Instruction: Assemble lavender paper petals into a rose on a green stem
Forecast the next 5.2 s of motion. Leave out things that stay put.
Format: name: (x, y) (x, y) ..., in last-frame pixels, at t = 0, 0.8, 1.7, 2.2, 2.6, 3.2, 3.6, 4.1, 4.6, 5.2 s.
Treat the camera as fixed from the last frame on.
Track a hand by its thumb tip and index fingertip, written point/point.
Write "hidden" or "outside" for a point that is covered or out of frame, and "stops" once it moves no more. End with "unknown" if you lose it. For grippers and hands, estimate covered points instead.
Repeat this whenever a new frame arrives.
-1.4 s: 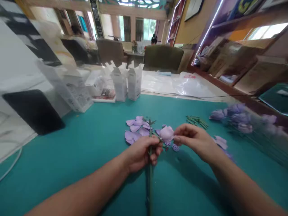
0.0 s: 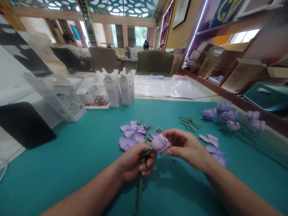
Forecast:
lavender rose on a long green stem: (143, 165) (149, 161) (151, 158) (138, 153) (129, 146) (121, 146) (124, 147) (123, 148) (125, 155) (123, 154)
left hand: (152, 149)/(152, 156) (150, 142)/(155, 143) (153, 145)/(155, 143) (152, 138)/(146, 132) (142, 144)/(139, 139) (135, 145)/(135, 140) (137, 146)/(136, 139) (135, 146)/(135, 140) (141, 153)/(139, 147) (139, 145)/(136, 144)
right hand: (163, 154)/(160, 138) (164, 135)/(166, 139) (159, 142)/(167, 151) (159, 142)/(167, 150) (159, 145)/(160, 140) (159, 136)/(161, 142) (158, 138)/(163, 145) (162, 138)/(159, 140) (153, 145)/(155, 146) (158, 144)/(160, 145)

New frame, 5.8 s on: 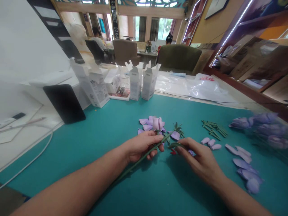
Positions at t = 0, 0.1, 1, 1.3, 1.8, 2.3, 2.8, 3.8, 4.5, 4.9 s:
small green leaf piece: (175, 145) (175, 145) (172, 147) (175, 146) (175, 146) (174, 147) (175, 147) hidden hidden (172, 138)
left hand: (167, 137)/(162, 142) (167, 138)/(163, 144) (165, 138)/(166, 144) (166, 137)/(166, 144) (165, 137)/(167, 145) (165, 138)/(167, 146) (167, 140)/(167, 148) (161, 133)/(169, 144) (159, 130)/(165, 138) (159, 130)/(166, 139)
right hand: (178, 147)/(175, 150) (178, 146)/(174, 149) (175, 149)/(166, 147) (179, 147)/(170, 145) (179, 147)/(170, 146) (179, 147)/(171, 146) (180, 148)/(171, 147) (180, 140)/(172, 135) (170, 147)/(165, 140) (179, 141)/(173, 143)

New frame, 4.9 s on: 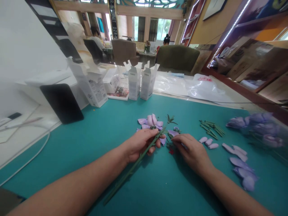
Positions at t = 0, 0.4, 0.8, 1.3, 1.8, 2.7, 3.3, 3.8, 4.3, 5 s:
lavender rose on a long green stem: (142, 156) (141, 157) (141, 157) (140, 159) (140, 160) (141, 163) (142, 165) (143, 162) (144, 164) (146, 164)
small green leaf piece: (171, 137) (170, 139) (171, 147) (174, 148) (172, 147) (173, 146) (174, 148) (174, 149) stops
left hand: (157, 130)/(165, 139) (158, 131)/(166, 139) (157, 130)/(164, 138) (159, 131)/(166, 143) (161, 132)/(163, 142) (163, 136)/(162, 146) (163, 146)/(160, 158) (163, 147)/(161, 156) (163, 148)/(161, 155) (162, 149)/(162, 152)
right hand: (177, 141)/(171, 142) (178, 141)/(168, 138) (176, 146)/(173, 148) (175, 147)/(172, 149) (175, 145)/(172, 146) (175, 147)/(171, 149) (172, 150)/(171, 152) (172, 150)/(172, 154) stops

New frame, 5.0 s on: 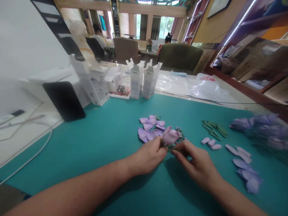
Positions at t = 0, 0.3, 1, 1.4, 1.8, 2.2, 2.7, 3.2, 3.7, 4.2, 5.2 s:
small green leaf piece: (176, 150) (176, 150) (176, 150) (176, 150) (177, 151) (176, 151) (176, 150) (176, 149) (177, 148) (176, 148) (167, 130)
left hand: (165, 149)/(164, 152) (165, 149)/(164, 153) (166, 150)/(163, 153) (167, 151)/(163, 154) (167, 151)/(166, 155) (166, 152)/(169, 154) (165, 152)/(165, 155) (165, 154)/(164, 158) (168, 154)/(167, 156) (170, 150)/(165, 152) (166, 135)/(169, 148)
right hand: (175, 152)/(175, 155) (175, 151)/(176, 155) (176, 151)/(177, 155) (176, 151)/(178, 156) (176, 151)/(178, 156) (176, 151)/(177, 155) (175, 150)/(175, 154) (174, 150)/(173, 154) (175, 149)/(175, 152) (175, 152)/(171, 145) (180, 145)/(175, 137)

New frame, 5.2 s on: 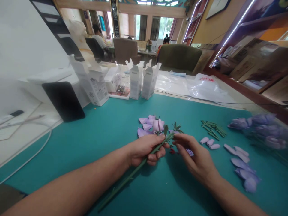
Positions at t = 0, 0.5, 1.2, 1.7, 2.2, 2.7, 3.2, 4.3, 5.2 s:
lavender rose on a long green stem: (144, 162) (143, 161) (143, 160) (142, 158) (139, 152) (127, 134) (115, 123) (101, 114) (103, 114)
small green leaf piece: (166, 130) (164, 127) (164, 126) (162, 125) (156, 117) (155, 117) (136, 113) (122, 108) (124, 107)
left hand: (165, 135)/(168, 148) (162, 132)/(167, 143) (162, 133)/(167, 144) (160, 130)/(165, 141) (156, 130)/(159, 132) (151, 124)/(150, 123) (131, 114)/(130, 118) (117, 108)/(116, 106) (153, 132)/(154, 125)
right hand: (179, 145)/(174, 137) (177, 145)/(172, 141) (176, 145)/(171, 140) (177, 145)/(174, 140) (173, 150)/(168, 150) (172, 151)/(166, 152) (171, 153)/(165, 155) (170, 152)/(165, 155) (187, 136)/(181, 133)

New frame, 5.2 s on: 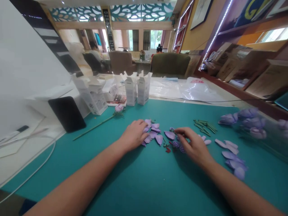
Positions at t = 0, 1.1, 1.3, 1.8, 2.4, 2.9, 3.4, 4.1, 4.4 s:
purple wheel-shaped flower base: (182, 149) (182, 149) (181, 148) (174, 145) (174, 145) (163, 148) (160, 152) (161, 152) (159, 148)
left hand: (149, 134)/(149, 128) (150, 133)/(151, 128) (151, 134)/(151, 132) (152, 135)/(153, 135) (153, 137)/(154, 137) (160, 150)/(161, 146) (163, 160)/(162, 155) (160, 154)/(161, 154) (159, 150)/(158, 153)
right hand: (178, 135)/(173, 133) (182, 139)/(192, 149) (180, 152)/(192, 162) (177, 138)/(180, 144) (176, 146)/(177, 147) (167, 147)/(163, 150) (165, 152)/(165, 158) (165, 150)/(165, 156) (178, 135)/(173, 134)

